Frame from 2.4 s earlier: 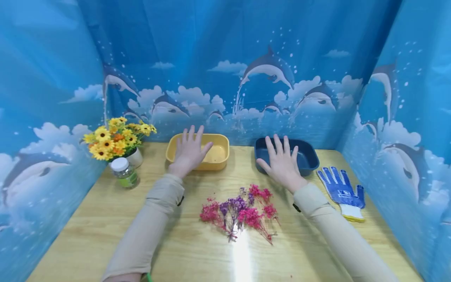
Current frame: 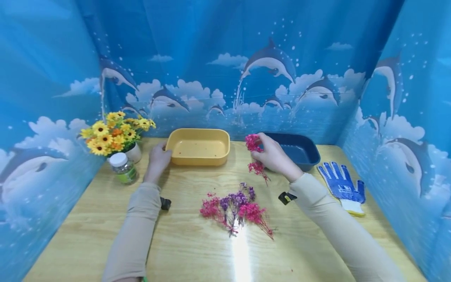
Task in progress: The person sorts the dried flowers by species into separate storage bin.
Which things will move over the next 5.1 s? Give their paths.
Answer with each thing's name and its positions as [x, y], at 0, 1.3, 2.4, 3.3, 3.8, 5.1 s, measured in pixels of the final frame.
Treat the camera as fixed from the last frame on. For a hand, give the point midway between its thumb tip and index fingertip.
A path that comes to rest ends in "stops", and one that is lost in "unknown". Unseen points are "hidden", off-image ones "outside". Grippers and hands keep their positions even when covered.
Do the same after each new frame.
pink dried flower sprig: [256, 156] [203, 126] [188, 138] [185, 143] stops
right hand: [250, 145] [203, 116] [191, 126] [201, 120] [227, 146] [251, 210]

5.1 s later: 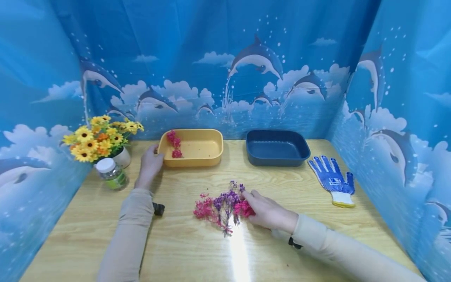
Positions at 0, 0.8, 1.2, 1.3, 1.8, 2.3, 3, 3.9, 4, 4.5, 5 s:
pink dried flower sprig: [245, 210] [250, 197] [242, 170] [239, 165] [221, 141] [208, 132] [191, 129] [190, 146] stops
right hand: [243, 209] [246, 198] [235, 171] [232, 165] [216, 142] [204, 134] [189, 129] [186, 130] [186, 132] [191, 177] [196, 210]

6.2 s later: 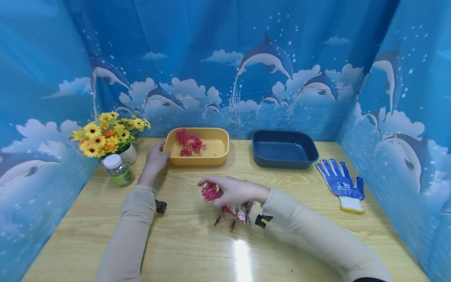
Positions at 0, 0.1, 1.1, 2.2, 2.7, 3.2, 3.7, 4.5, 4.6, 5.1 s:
pink dried flower sprig: [214, 194] [216, 187] [221, 133] [213, 131] [211, 137] [208, 144] stops
left hand: [165, 146] [165, 146] [166, 147] [166, 147] [166, 147] [165, 146] [167, 136] [228, 188] [229, 195] [227, 210]
right hand: [205, 195] [209, 189] [216, 132] [210, 130] [209, 134] [219, 124] [266, 115] [317, 138] [317, 141] [312, 156]

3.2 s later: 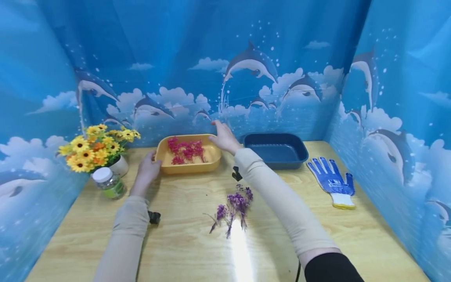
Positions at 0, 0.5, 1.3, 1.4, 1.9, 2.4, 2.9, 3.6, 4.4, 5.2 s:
purple dried flower sprig: [220, 214] [220, 214] [220, 214] [220, 214] [221, 211] [218, 200] [229, 162] [245, 138] [267, 153] [267, 153]
left hand: [156, 155] [157, 144] [221, 192] [222, 199] [221, 214] [219, 204] [233, 164] [246, 139] [250, 139] [248, 162]
right hand: [209, 129] [254, 118] [305, 138] [306, 141] [302, 155] [305, 154] [304, 155] stops

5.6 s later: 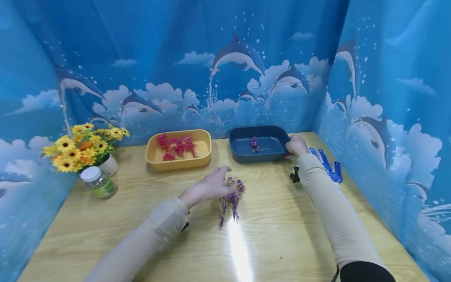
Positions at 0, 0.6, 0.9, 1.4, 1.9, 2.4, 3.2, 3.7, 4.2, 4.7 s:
purple dried flower sprig: [225, 201] [225, 197] [222, 195] [220, 180] [220, 162] [223, 141] [234, 128] [236, 130] [248, 142] [248, 142]
left hand: [233, 179] [228, 198] [225, 195] [224, 180] [226, 158] [228, 137] [237, 125] [239, 128] [240, 133] [237, 135]

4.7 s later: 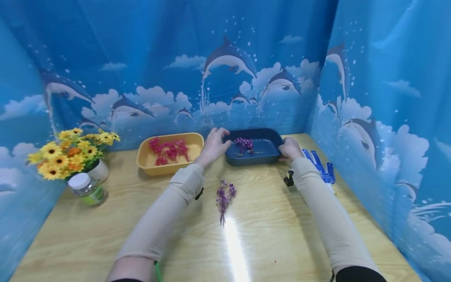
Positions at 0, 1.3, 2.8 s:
purple dried flower sprig: [225, 197] [228, 194] [250, 135]
left hand: [230, 138] [227, 195] [251, 131]

